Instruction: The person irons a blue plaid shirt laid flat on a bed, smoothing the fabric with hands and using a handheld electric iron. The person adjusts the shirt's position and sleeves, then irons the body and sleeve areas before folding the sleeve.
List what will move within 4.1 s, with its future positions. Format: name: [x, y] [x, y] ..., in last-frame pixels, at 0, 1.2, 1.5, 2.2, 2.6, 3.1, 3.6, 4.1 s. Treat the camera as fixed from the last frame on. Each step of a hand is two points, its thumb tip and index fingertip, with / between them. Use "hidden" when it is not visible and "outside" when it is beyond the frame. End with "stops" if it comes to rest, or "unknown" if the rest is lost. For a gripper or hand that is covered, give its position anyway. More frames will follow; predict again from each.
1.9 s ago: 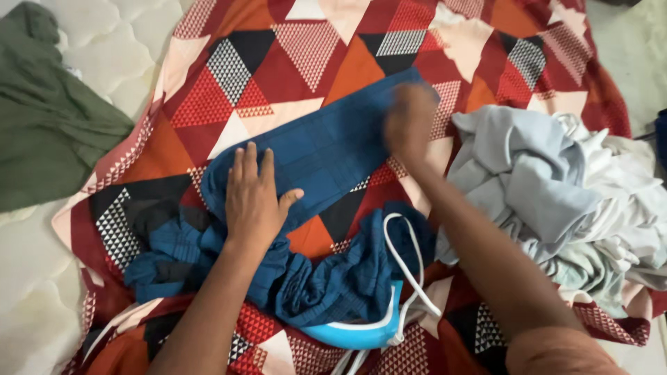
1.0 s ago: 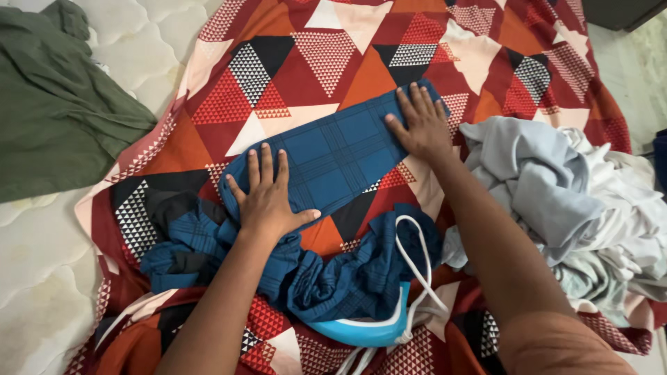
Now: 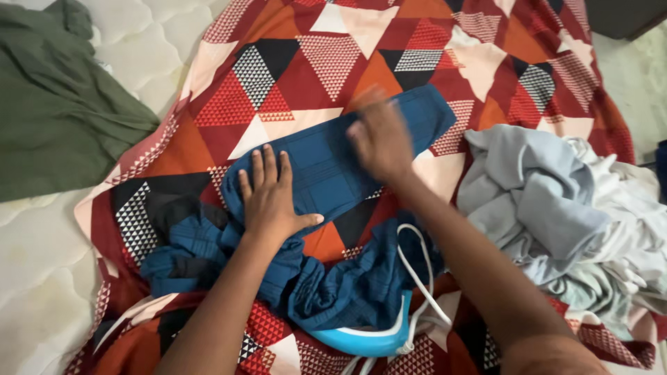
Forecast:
blue and white electric iron: [370, 336] [370, 336] [370, 336] [370, 336] [353, 330] [504, 212] [304, 204] [275, 192]
left hand: [319, 222]/[280, 152] [320, 221]/[274, 148] [317, 232]/[274, 147] [315, 233]/[272, 147] [316, 231]/[275, 147] [315, 234]/[272, 149] [283, 235]/[248, 153] [254, 230]/[225, 153]
right hand: [353, 131]/[363, 103] [453, 117]/[451, 119] [453, 117]/[450, 116] [399, 220]/[404, 217] [380, 359]/[356, 331] [522, 224]/[515, 185] [313, 233]/[312, 178] [278, 210]/[288, 171]

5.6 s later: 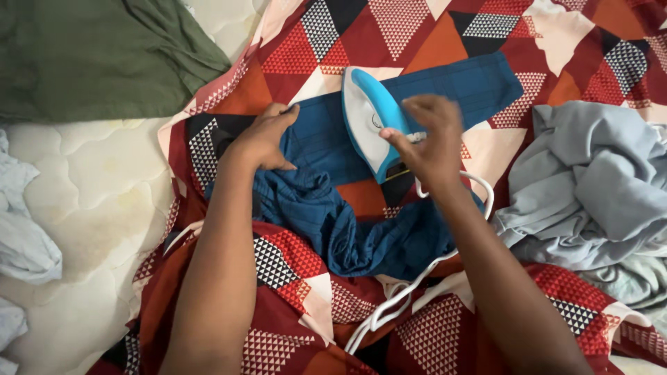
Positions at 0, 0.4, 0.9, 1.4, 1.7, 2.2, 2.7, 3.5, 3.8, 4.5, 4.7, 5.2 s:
blue plaid shirt: [328, 172] [340, 172] [337, 179] [335, 179] [333, 182] [330, 181] [348, 169] stops
blue and white electric iron: [375, 123] [375, 123] [375, 123] [375, 123] [375, 123] [369, 143] [348, 156] [339, 153] [352, 151] [381, 137] [396, 147] [422, 137]
left hand: [294, 171]/[301, 105] [331, 187]/[321, 176] [315, 200]/[310, 186] [321, 155]/[307, 160] [297, 122]/[293, 121] [276, 111]/[285, 106] [323, 182]/[312, 115] [308, 155]/[301, 104] [310, 157]/[303, 106] [309, 157]/[302, 104] [312, 165]/[303, 107] [322, 192]/[302, 100]
right hand: [382, 135]/[408, 108] [340, 196]/[340, 190] [340, 208]/[336, 197] [346, 208]/[345, 207] [384, 147]/[399, 138] [379, 158]/[388, 120] [350, 179]/[359, 137] [342, 177]/[347, 134] [351, 178]/[360, 135] [387, 152]/[396, 106] [403, 164]/[411, 118] [429, 152]/[441, 105]

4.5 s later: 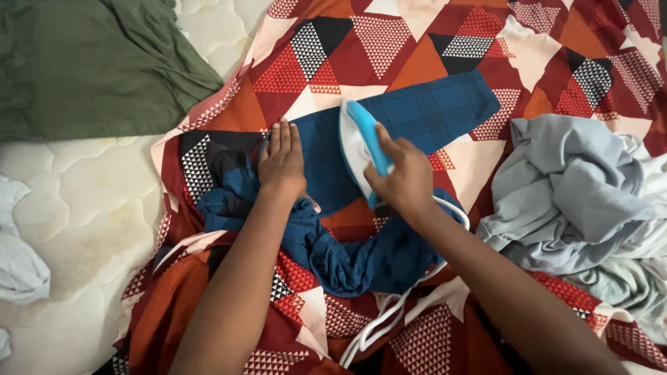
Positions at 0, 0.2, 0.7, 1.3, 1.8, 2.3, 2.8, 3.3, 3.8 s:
blue and white electric iron: [367, 151] [381, 160] [405, 150] [446, 119] [469, 109] [488, 101] [481, 97] [392, 132] [493, 95]
left hand: [298, 172]/[291, 121] [302, 180]/[291, 124] [312, 205]/[290, 118] [315, 207]/[290, 117] [317, 208]/[292, 118] [318, 208]/[292, 120] [335, 178]/[302, 110] [329, 199]/[301, 117] [330, 201]/[301, 118]
right hand: [374, 165]/[380, 122] [389, 176]/[395, 133] [413, 164]/[421, 120] [452, 130]/[467, 90] [474, 119]/[497, 80] [493, 108]/[519, 73] [485, 110]/[516, 76] [400, 146]/[413, 104] [498, 101]/[527, 68]

